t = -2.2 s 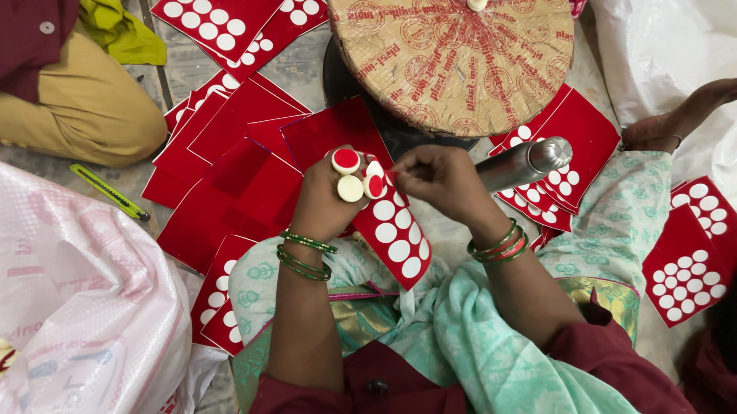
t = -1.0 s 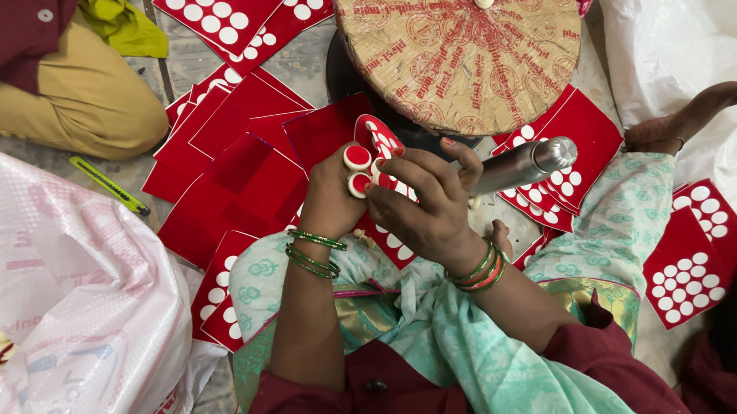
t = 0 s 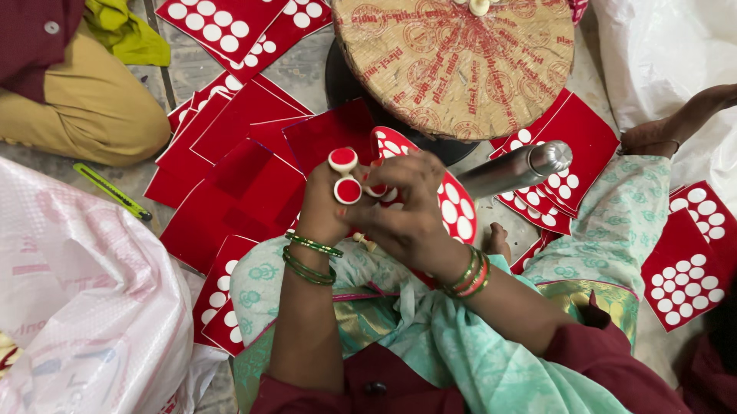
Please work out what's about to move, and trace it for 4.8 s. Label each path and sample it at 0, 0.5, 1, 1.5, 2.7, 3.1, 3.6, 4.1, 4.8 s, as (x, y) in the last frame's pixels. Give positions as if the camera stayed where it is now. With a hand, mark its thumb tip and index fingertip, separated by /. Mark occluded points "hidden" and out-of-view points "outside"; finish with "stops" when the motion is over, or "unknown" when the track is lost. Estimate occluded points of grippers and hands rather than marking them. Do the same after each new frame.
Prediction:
red sticker sheet covered with white circles: (432, 201) (439, 244) (434, 251) (460, 231) (407, 164) (410, 159) (425, 137) (423, 135) (421, 183)
bunch of three cream chess pieces: (352, 179) (351, 215) (319, 246) hidden hidden hidden hidden hidden hidden
bunch of cream chess pieces: hidden hidden hidden hidden outside (495, 6) (349, 134) (333, 145) (365, 175)
round red felt sticker: (348, 191) (341, 226) (310, 259) hidden hidden hidden hidden hidden hidden
left hand: (376, 188)/(370, 181) (387, 238)/(360, 218) (361, 254)/(337, 243) outside (369, 159)/(378, 138) (372, 156)/(378, 138) (351, 145)/(374, 157) (355, 141)/(378, 138) (390, 171)/(375, 165)
right hand: (348, 224)/(346, 214) (441, 191)/(434, 152) (464, 202)/(453, 173) (500, 186)/(493, 159) outside (491, 4)/outside (355, 168)/(367, 150) (375, 177)/(385, 157) (429, 140)/(437, 112)

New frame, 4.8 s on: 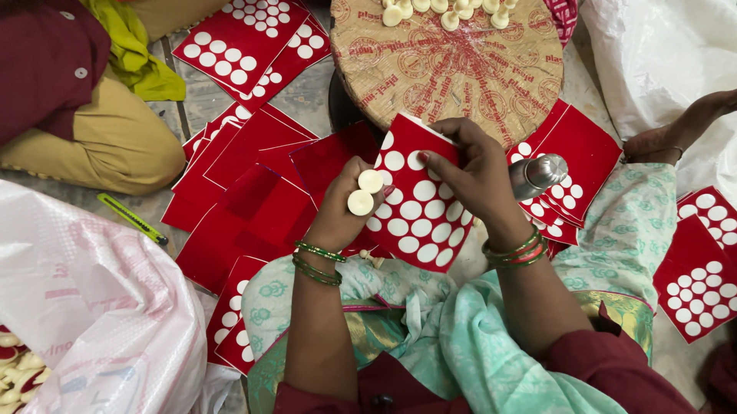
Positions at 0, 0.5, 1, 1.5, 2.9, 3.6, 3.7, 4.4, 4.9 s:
red sticker sheet covered with white circles: (419, 198) (402, 204) (404, 223) (405, 231) (406, 223) (406, 224) (406, 224) (411, 241) (398, 228)
bunch of cream chess pieces: (365, 192) (348, 196) (361, 204) (351, 201) (365, 203) (365, 207) (365, 207) (365, 209) (361, 202)
round red felt sticker: hidden hidden hidden hidden (385, 187) (373, 194) (372, 194) (371, 196) (367, 189)
left hand: (389, 187)/(374, 183) (374, 184)/(352, 184) (372, 194)/(360, 186) (374, 193)/(355, 189) (384, 197)/(368, 192) (385, 192)/(367, 195) (384, 192)/(366, 194) (384, 200)/(369, 198) (382, 199)/(367, 196)
right hand: (424, 157)/(431, 130) (384, 200)/(390, 164) (389, 201)/(388, 179) (388, 201)/(383, 182) (397, 189)/(403, 182) (380, 202)/(381, 200) (377, 201)/(379, 199) (381, 209)/(371, 193) (376, 211)/(374, 198)

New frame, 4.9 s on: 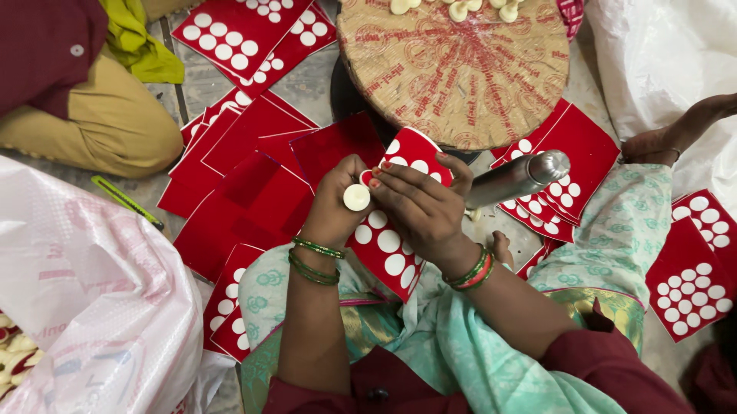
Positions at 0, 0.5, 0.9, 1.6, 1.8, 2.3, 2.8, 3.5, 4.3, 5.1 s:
red sticker sheet covered with white circles: (397, 219) (430, 241) (464, 214) (466, 229) (468, 237) (441, 279) (464, 259) (542, 160) (654, 304) (638, 295)
bunch of cream chess pieces: (360, 192) (375, 218) (75, 256) (347, 241) (316, 232) (335, 268) (379, 291) (386, 274) (353, 272) (328, 255)
round red felt sticker: (368, 178) (388, 207) hidden hidden hidden hidden hidden hidden hidden hidden
left hand: (382, 190)/(367, 186) (410, 214)/(387, 206) (52, 221)/(69, 201) (385, 218)/(378, 188) (349, 207)/(354, 206) (393, 248)/(364, 185) (415, 245)/(407, 186) (423, 224)/(394, 157) (385, 242)/(369, 193) (354, 232)/(346, 201)
right hand: (376, 200)/(375, 187) (440, 186)/(445, 162) (500, 165)/(503, 155) (530, 178)/(506, 176) (530, 188)/(497, 183) (491, 228)/(468, 206) (513, 207)/(498, 185) (589, 196)/(614, 174) (653, 319)/(688, 319) (677, 322)/(696, 341)

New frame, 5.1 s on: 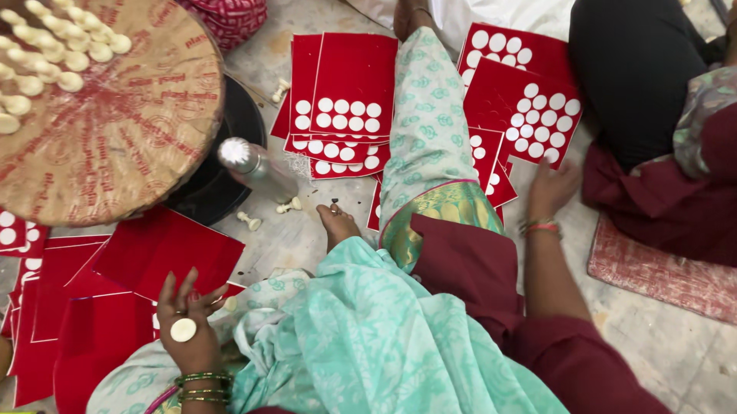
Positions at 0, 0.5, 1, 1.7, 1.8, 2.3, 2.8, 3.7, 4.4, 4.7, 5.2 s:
red sticker sheet half covered with white circles: (524, 113) (530, 113) (589, 27) (205, 239) (166, 236) (244, 269) (231, 285) (238, 356) (242, 350) (228, 345) (133, 305)
bunch of cream chess pieces: (183, 330) (180, 327) (189, 322) (131, 348) (107, 365) (183, 349) (164, 360) (183, 396) (197, 398) (194, 403) outside
left hand: (194, 295)/(170, 275) (190, 294)/(177, 277) (198, 281)/(190, 262) (139, 300)/(148, 303) (110, 302)/(130, 321) (203, 295)/(211, 318) (169, 310)/(182, 326) (188, 342)/(191, 338) (196, 345)/(197, 339) (194, 352)/(196, 334) (123, 369)/(138, 353)
right hand: (546, 146)/(572, 150) (567, 127)/(580, 128) (620, 86)/(635, 90) (328, 240)/(317, 218) (332, 253)/(319, 238) (221, 195)/(198, 146) (210, 253)/(208, 223) (206, 343)/(185, 323) (208, 321)/(200, 316) (204, 343)/(187, 324) (161, 358)/(134, 346)

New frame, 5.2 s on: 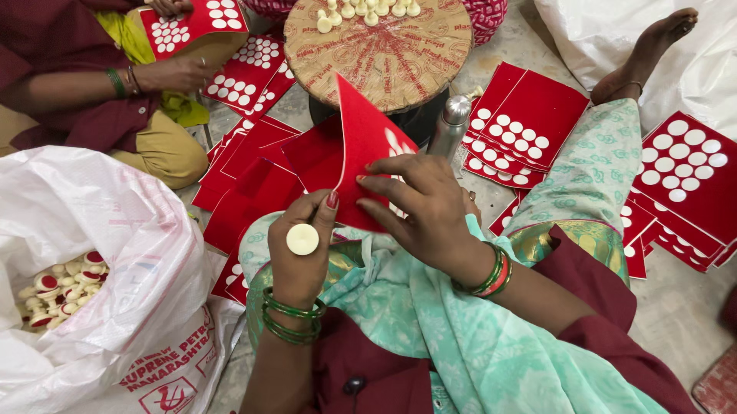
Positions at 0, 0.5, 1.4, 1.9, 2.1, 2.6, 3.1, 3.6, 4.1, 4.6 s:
red sticker sheet half covered with white circles: (371, 161) (359, 246) (361, 256) (364, 252) (362, 252) (362, 256) (365, 254) (378, 234) stops
bunch of cream chess pieces: (302, 239) (316, 295) (332, 308) (329, 296) (327, 296) (337, 304) (345, 305) (365, 299) (372, 301) (371, 301)
round red felt sticker: hidden hidden hidden hidden hidden hidden (377, 282) (369, 293) (365, 301) (363, 301)
left hand: (332, 200)/(336, 199) (348, 287)/(349, 284) (359, 295)/(360, 289) (358, 289)/(356, 284) (358, 291)/(356, 287) (363, 292)/(362, 287) (370, 292)/(369, 286) (387, 292)/(377, 276) stops
right hand: (366, 205)/(368, 182) (375, 289)/(364, 268) (379, 298)/(368, 285) (378, 290)/(371, 273) (380, 292)/(370, 278) (381, 292)/(375, 286) (386, 281)/(382, 282) (382, 301)/(380, 295) (376, 310)/(372, 306) (378, 311)/(370, 303)

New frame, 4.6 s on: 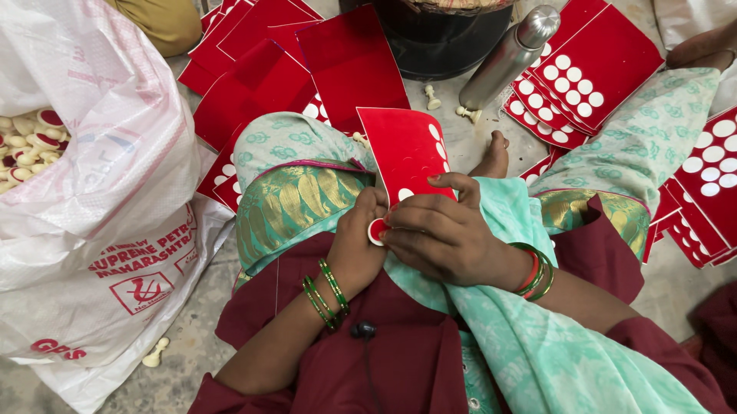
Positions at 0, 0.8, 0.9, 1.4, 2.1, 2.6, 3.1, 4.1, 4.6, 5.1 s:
red sticker sheet half covered with white circles: (408, 159) (409, 156) (405, 155) (415, 149) (418, 148) (403, 149) (413, 158) (443, 134) (450, 160) (449, 161)
left hand: (393, 226)/(388, 205) (394, 227)/(385, 207) (390, 222)/(384, 206) (395, 202)/(387, 191) (399, 211)/(389, 189) (401, 206)/(393, 198) (401, 214)/(404, 204) outside outside outside
right hand: (392, 244)/(388, 235) (396, 247)/(380, 232) (397, 261)/(385, 241) (389, 210)/(379, 215) (382, 231)/(376, 222) (410, 188)/(407, 154) (426, 135)/(421, 86) (499, 108)/(500, 114) (494, 143)/(502, 146) (488, 152)/(500, 156)

